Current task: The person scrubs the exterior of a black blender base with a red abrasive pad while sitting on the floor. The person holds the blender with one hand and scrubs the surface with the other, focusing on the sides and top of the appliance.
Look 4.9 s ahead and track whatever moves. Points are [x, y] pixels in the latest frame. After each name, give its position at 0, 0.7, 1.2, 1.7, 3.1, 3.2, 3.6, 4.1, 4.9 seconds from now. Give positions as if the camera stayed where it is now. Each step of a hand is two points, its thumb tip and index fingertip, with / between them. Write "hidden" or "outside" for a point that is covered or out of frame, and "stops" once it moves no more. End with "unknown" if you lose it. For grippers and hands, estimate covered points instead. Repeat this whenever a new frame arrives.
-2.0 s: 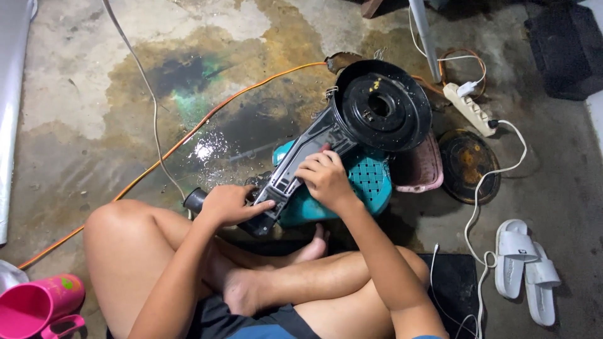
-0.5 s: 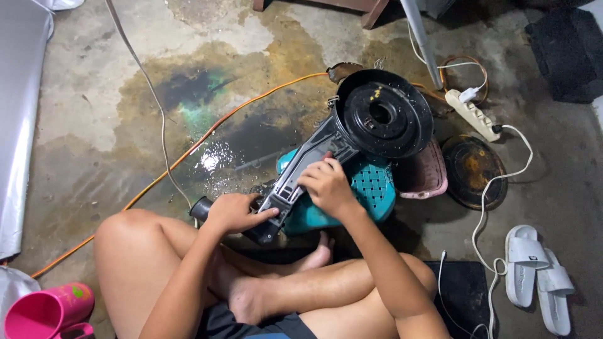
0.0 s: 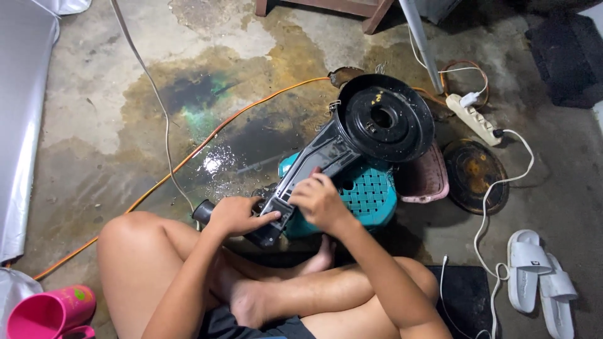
red abrasive pad: [317, 171] [329, 161] [316, 172] [331, 162] [317, 175] [329, 164] [328, 164] [327, 166] [319, 174]
right hand: [296, 200]/[290, 202] [305, 185]/[300, 188] [295, 203]/[289, 205] [306, 188]/[300, 189] [295, 204]/[291, 206] [306, 190]/[301, 192] [304, 192]/[300, 192] [304, 193]/[299, 194] [294, 205]/[291, 204]

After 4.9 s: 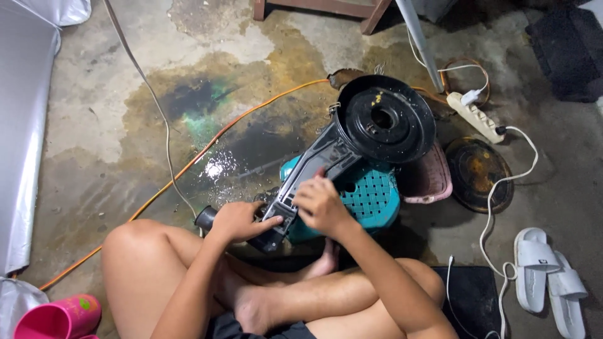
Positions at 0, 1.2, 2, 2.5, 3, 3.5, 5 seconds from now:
red abrasive pad: [320, 173] [321, 167] [330, 163] [320, 176] [345, 183] [335, 169] [342, 165]
right hand: [296, 205]/[293, 204] [299, 199]/[298, 200] [307, 190]/[303, 192] [298, 207]/[293, 205] [316, 193]/[310, 185] [309, 188]/[303, 190] [313, 185]/[307, 185]

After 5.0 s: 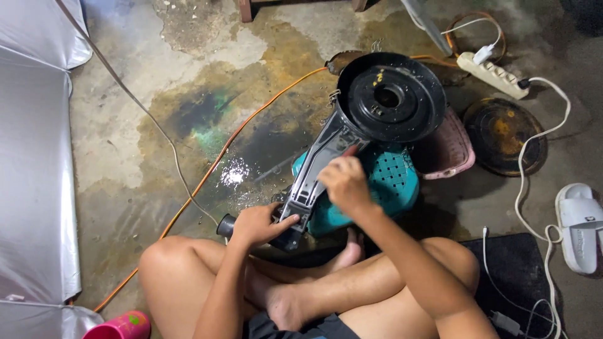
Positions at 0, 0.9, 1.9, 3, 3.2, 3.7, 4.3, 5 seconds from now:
red abrasive pad: [351, 152] [353, 147] [337, 165] [331, 163] [327, 170] [324, 175] [326, 169] [330, 164]
right hand: [325, 178]/[319, 179] [329, 172]/[323, 174] [313, 191]/[309, 195] [308, 194]/[308, 200] [306, 200]/[304, 204] [317, 203]/[305, 204] [322, 199]/[310, 196] [317, 193]/[311, 193]

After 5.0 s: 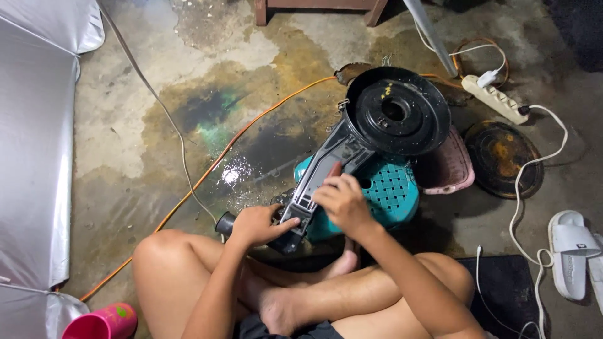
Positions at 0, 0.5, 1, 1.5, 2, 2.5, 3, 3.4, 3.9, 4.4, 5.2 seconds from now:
red abrasive pad: [334, 171] [340, 165] [335, 170] [342, 168] [346, 163] [364, 155] [375, 153] [370, 156] [371, 155] [339, 187] [324, 198]
left hand: [295, 222]/[278, 210] [295, 220]/[278, 210] [296, 221]/[277, 210] [295, 223]/[277, 212] [296, 222]/[277, 211] [296, 224]/[278, 212] [298, 224]/[280, 213] [297, 223]/[278, 210] [298, 223]/[278, 211] [311, 217]/[297, 181] [302, 206]/[300, 183]
right hand: [320, 199]/[313, 198] [319, 193]/[315, 192] [319, 196]/[315, 197] [321, 196]/[316, 197] [325, 188]/[319, 190] [338, 175]/[333, 176] [346, 169]/[340, 167] [346, 179]/[338, 170] [350, 186]/[340, 171] [339, 195]/[336, 188] [321, 207]/[319, 190]

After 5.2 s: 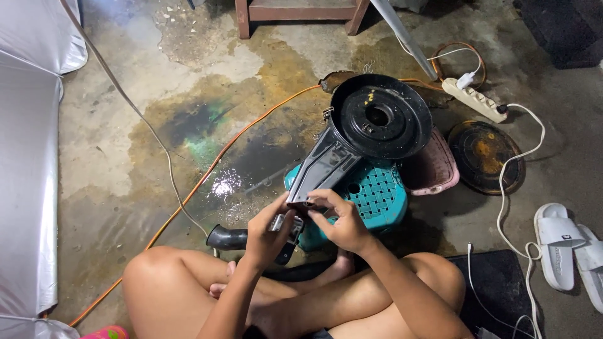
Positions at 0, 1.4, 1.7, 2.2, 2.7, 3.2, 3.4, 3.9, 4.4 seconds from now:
red abrasive pad: [312, 203] [306, 211] [306, 212] [315, 207] [317, 209] [326, 201] [324, 201] [328, 199] [350, 176]
left hand: [291, 213]/[288, 191] [298, 219]/[294, 207] [287, 220]/[292, 197] [294, 218]/[290, 196] [293, 218]/[296, 210] [312, 220]/[309, 213] [305, 216]/[305, 211] [309, 216]/[307, 200] [279, 211]/[268, 189]
right hand: [310, 213]/[307, 197] [313, 214]/[306, 203] [316, 206]/[307, 201] [302, 212]/[327, 171] [296, 230]/[298, 212] [305, 202]/[312, 199] [302, 203]/[310, 203] [308, 204]/[308, 205] [342, 169]/[341, 167]

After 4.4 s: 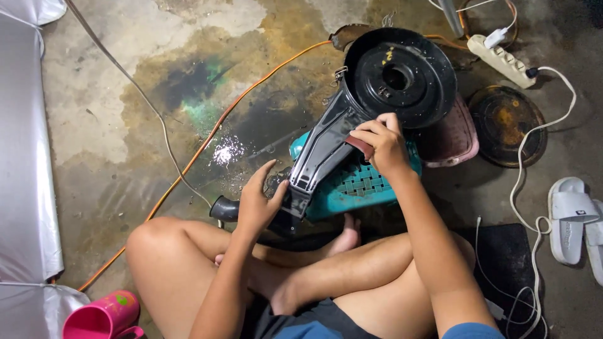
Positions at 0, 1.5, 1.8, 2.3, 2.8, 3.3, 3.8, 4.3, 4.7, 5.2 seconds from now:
red abrasive pad: [360, 146] [339, 146] [337, 144] [353, 129] [338, 145] [353, 133] [347, 136] [339, 143] [344, 137] [349, 131]
left hand: [285, 183]/[274, 160] [284, 182]/[278, 166] [284, 182]/[280, 167] [284, 184]/[282, 171] [283, 184]/[283, 174] stops
right hand: [352, 138]/[352, 136] [317, 174]/[314, 167] [320, 162]/[315, 161] [333, 149]/[329, 150] [319, 156]/[318, 159] [327, 153]/[325, 152] [324, 157]/[321, 157] [320, 163]/[317, 163] [324, 158]/[320, 157] [329, 152]/[324, 151]

